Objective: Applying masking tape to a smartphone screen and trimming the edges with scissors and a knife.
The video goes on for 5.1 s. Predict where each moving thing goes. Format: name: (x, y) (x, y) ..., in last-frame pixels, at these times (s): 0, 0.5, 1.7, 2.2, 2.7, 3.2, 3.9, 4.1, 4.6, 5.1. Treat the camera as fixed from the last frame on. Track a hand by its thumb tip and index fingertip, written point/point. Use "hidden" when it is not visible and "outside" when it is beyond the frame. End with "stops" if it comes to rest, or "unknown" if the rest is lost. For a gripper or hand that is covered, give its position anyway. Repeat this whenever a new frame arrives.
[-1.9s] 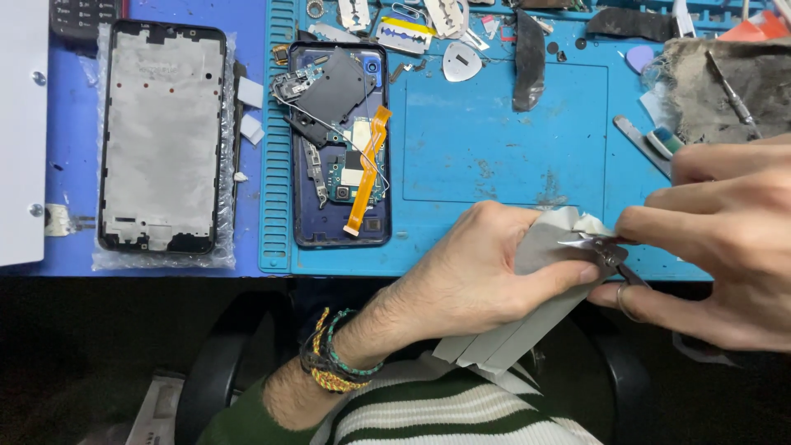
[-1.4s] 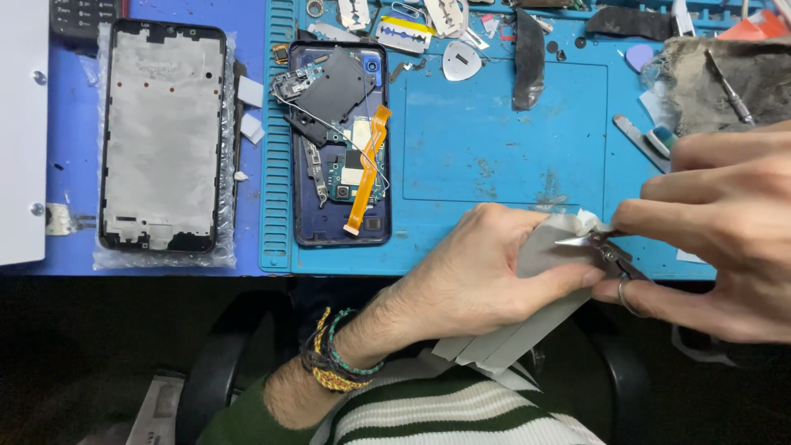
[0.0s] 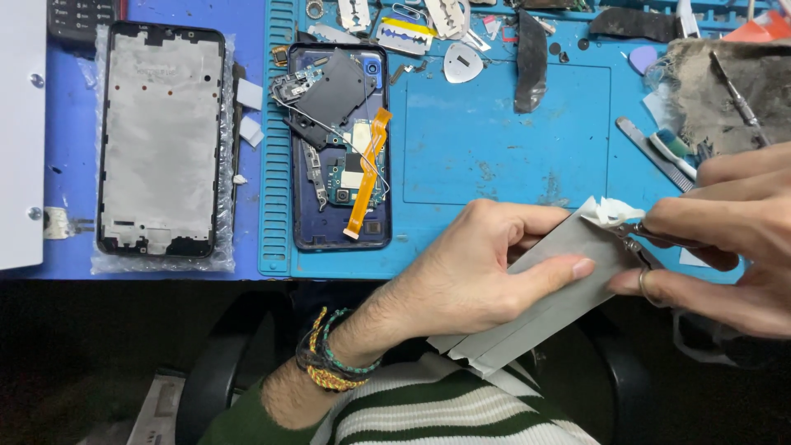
small metal scissors: (629, 235) (635, 234) (634, 233) (648, 245) (718, 235) (658, 243) (630, 231) (629, 229) (638, 231) (630, 230)
left hand: (574, 270)/(586, 268) (572, 268)/(600, 225) (574, 263)/(584, 212) (579, 274)/(586, 235) (577, 266)/(588, 216) (577, 264)/(577, 228) (577, 268)/(577, 236) (577, 269)/(576, 236) (579, 272)/(582, 238) (579, 273)/(585, 240)
right hand: (633, 288)/(665, 269) (644, 276)/(652, 258) (630, 289)/(647, 230) (645, 312)/(653, 246) (678, 298)/(694, 221) (649, 314)/(682, 264) (630, 288)/(652, 242) (629, 284)/(651, 241) (637, 286)/(656, 248) (629, 288)/(667, 257)

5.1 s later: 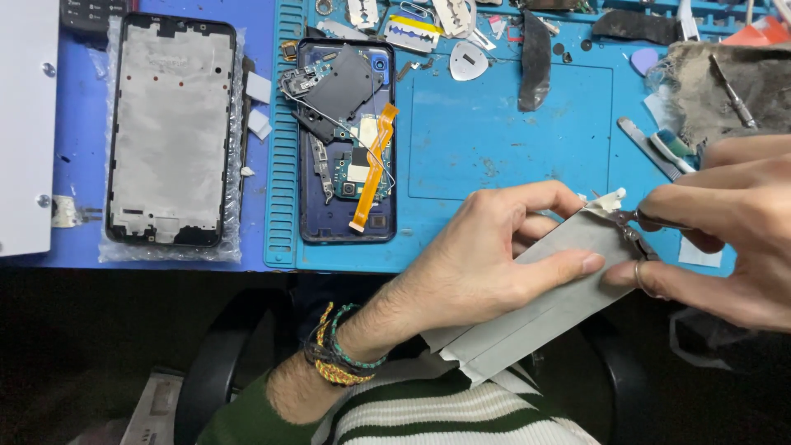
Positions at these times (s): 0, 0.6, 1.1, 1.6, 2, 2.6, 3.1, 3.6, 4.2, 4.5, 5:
phone screen covered in masking tape: (539, 297) (539, 296) (536, 300) (521, 314) (526, 313) (546, 299) (548, 302) (543, 305) (536, 311) stops
small metal scissors: (632, 226) (645, 232) (640, 234) (647, 256) (675, 212) (653, 258) (639, 250) (654, 246) (648, 259) (644, 255) (646, 253)
left hand: (583, 266)/(589, 234) (581, 271)/(599, 240) (579, 278)/(597, 251) (578, 302)/(579, 286) (578, 299)/(589, 277) (590, 289)/(605, 263) (591, 290)/(606, 267) (589, 292)/(600, 275) (585, 302)/(596, 280) (587, 302)/(598, 277) (587, 301)/(589, 286)
right hand: (631, 284)/(668, 253) (638, 283)/(670, 263) (636, 287)/(683, 269) (669, 304)/(683, 275) (669, 283)/(690, 227) (658, 327)/(677, 286) (641, 312)/(658, 261) (668, 299)/(684, 266) (654, 326)/(673, 271) (659, 315)/(668, 259) (660, 313)/(672, 263)

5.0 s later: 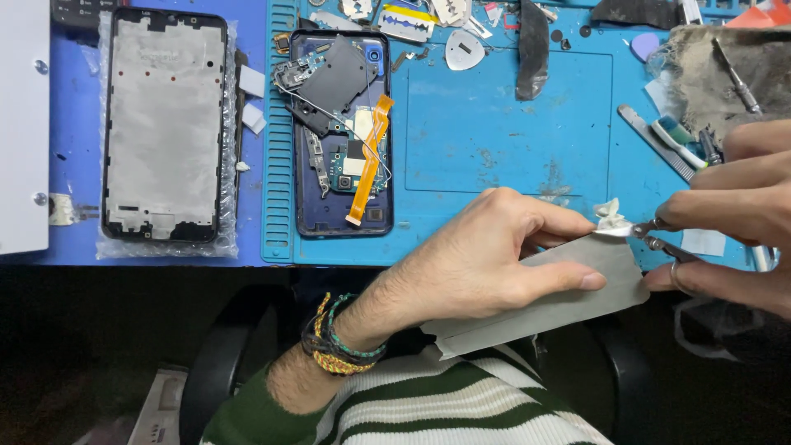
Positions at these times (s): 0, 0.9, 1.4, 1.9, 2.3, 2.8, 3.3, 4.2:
phone screen covered in masking tape: (539, 294) (539, 294) (538, 298) (536, 295) (536, 296) (533, 297) (538, 295) (526, 210)
small metal scissors: (650, 235) (649, 228) (646, 234) (651, 229) (663, 227) (644, 228) (676, 180) (677, 199)
left hand: (587, 280)/(590, 266) (587, 275)/(597, 260) (587, 280)/(592, 265) (586, 280)/(585, 268) (584, 279)/(596, 259) (583, 282)/(595, 262) (584, 273)/(592, 257) (528, 148)/(467, 11)
right hand: (665, 295)/(677, 244) (655, 295)/(672, 233) (654, 295)/(667, 237) (673, 280)/(682, 241) (673, 295)/(676, 220) (664, 284)/(658, 224) (673, 242)/(669, 190) (684, 231)/(688, 196)

